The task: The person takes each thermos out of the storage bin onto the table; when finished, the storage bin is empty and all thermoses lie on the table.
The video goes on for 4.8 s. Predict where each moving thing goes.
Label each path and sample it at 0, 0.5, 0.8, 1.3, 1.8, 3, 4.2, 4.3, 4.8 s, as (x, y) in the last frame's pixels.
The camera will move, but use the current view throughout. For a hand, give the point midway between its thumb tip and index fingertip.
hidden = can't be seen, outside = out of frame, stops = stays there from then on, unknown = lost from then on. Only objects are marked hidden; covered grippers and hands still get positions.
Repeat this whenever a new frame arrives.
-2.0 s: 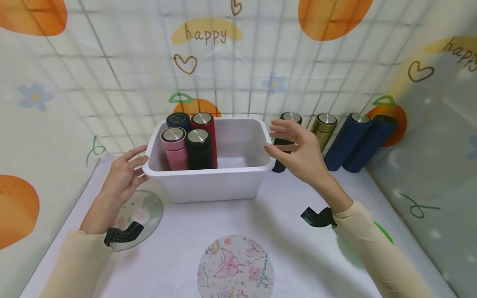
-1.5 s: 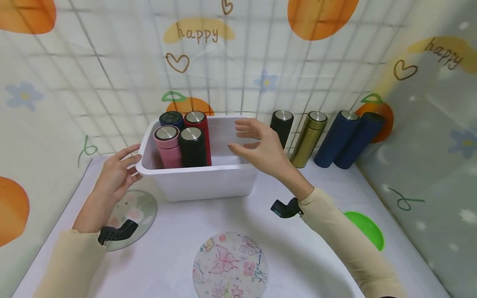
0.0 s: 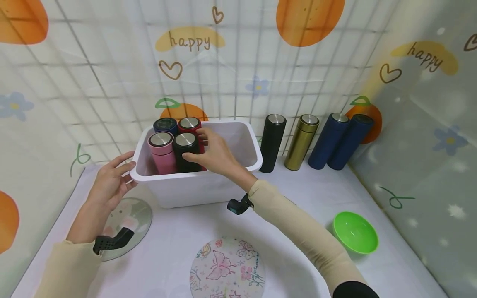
black thermos with silver lid: (187, 156) (187, 157) (188, 157) (189, 157) (190, 151) (200, 133) (290, 115) (297, 116) (301, 128)
right hand: (189, 143) (185, 145) (186, 146) (186, 148) (187, 138) (208, 118) (309, 98) (314, 99) (315, 112)

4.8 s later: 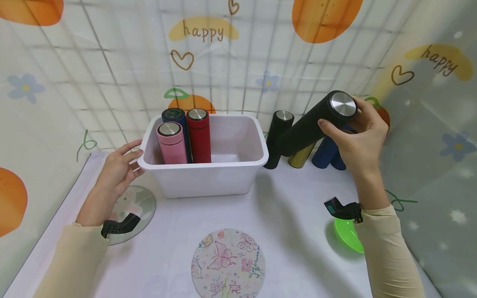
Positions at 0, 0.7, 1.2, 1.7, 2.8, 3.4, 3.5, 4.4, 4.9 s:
black thermos with silver lid: (313, 126) (294, 154) (291, 157) (286, 159) (281, 159) stops
right hand: (328, 110) (296, 135) (292, 138) (289, 138) (290, 142) (294, 138) (295, 138) (286, 127) (270, 122)

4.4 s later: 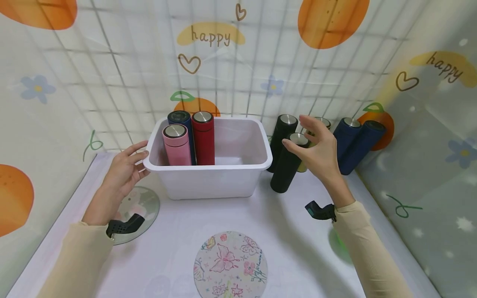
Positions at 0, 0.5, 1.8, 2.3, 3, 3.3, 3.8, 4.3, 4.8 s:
right hand: (291, 131) (275, 125) (243, 102) (233, 100) (214, 109) (207, 113) (201, 120) (202, 123) (200, 126)

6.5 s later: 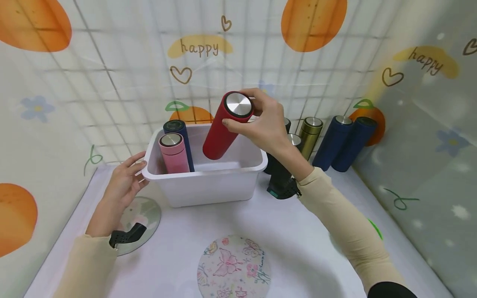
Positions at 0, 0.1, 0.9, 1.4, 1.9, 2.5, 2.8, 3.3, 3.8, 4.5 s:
red thermos: (225, 127) (228, 126) (270, 132) (293, 143) (306, 160) (308, 170) (315, 170) (318, 166) (317, 162) (313, 161)
right hand: (230, 108) (233, 108) (289, 108) (320, 121) (325, 138) (321, 151) (326, 149) (329, 146) (329, 142) (324, 140)

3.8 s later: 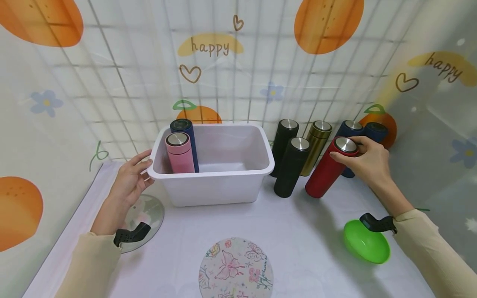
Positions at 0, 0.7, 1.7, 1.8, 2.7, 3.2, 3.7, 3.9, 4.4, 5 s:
red thermos: (330, 168) (325, 167) (321, 168) (319, 167) (330, 168) stops
right hand: (339, 146) (334, 145) (331, 147) (330, 147) (339, 134) (313, 136) (280, 143) (272, 146) (250, 149) (229, 148)

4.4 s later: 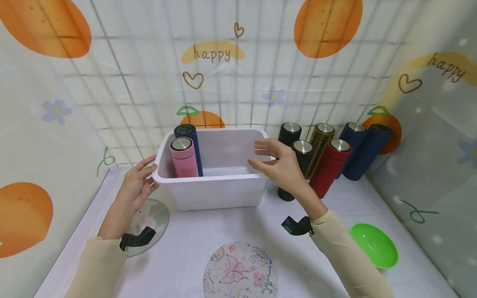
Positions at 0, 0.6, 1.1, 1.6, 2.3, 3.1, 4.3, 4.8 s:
right hand: (252, 152) (231, 151) (212, 151) (197, 151) (186, 148) (183, 152) (181, 154) (186, 149)

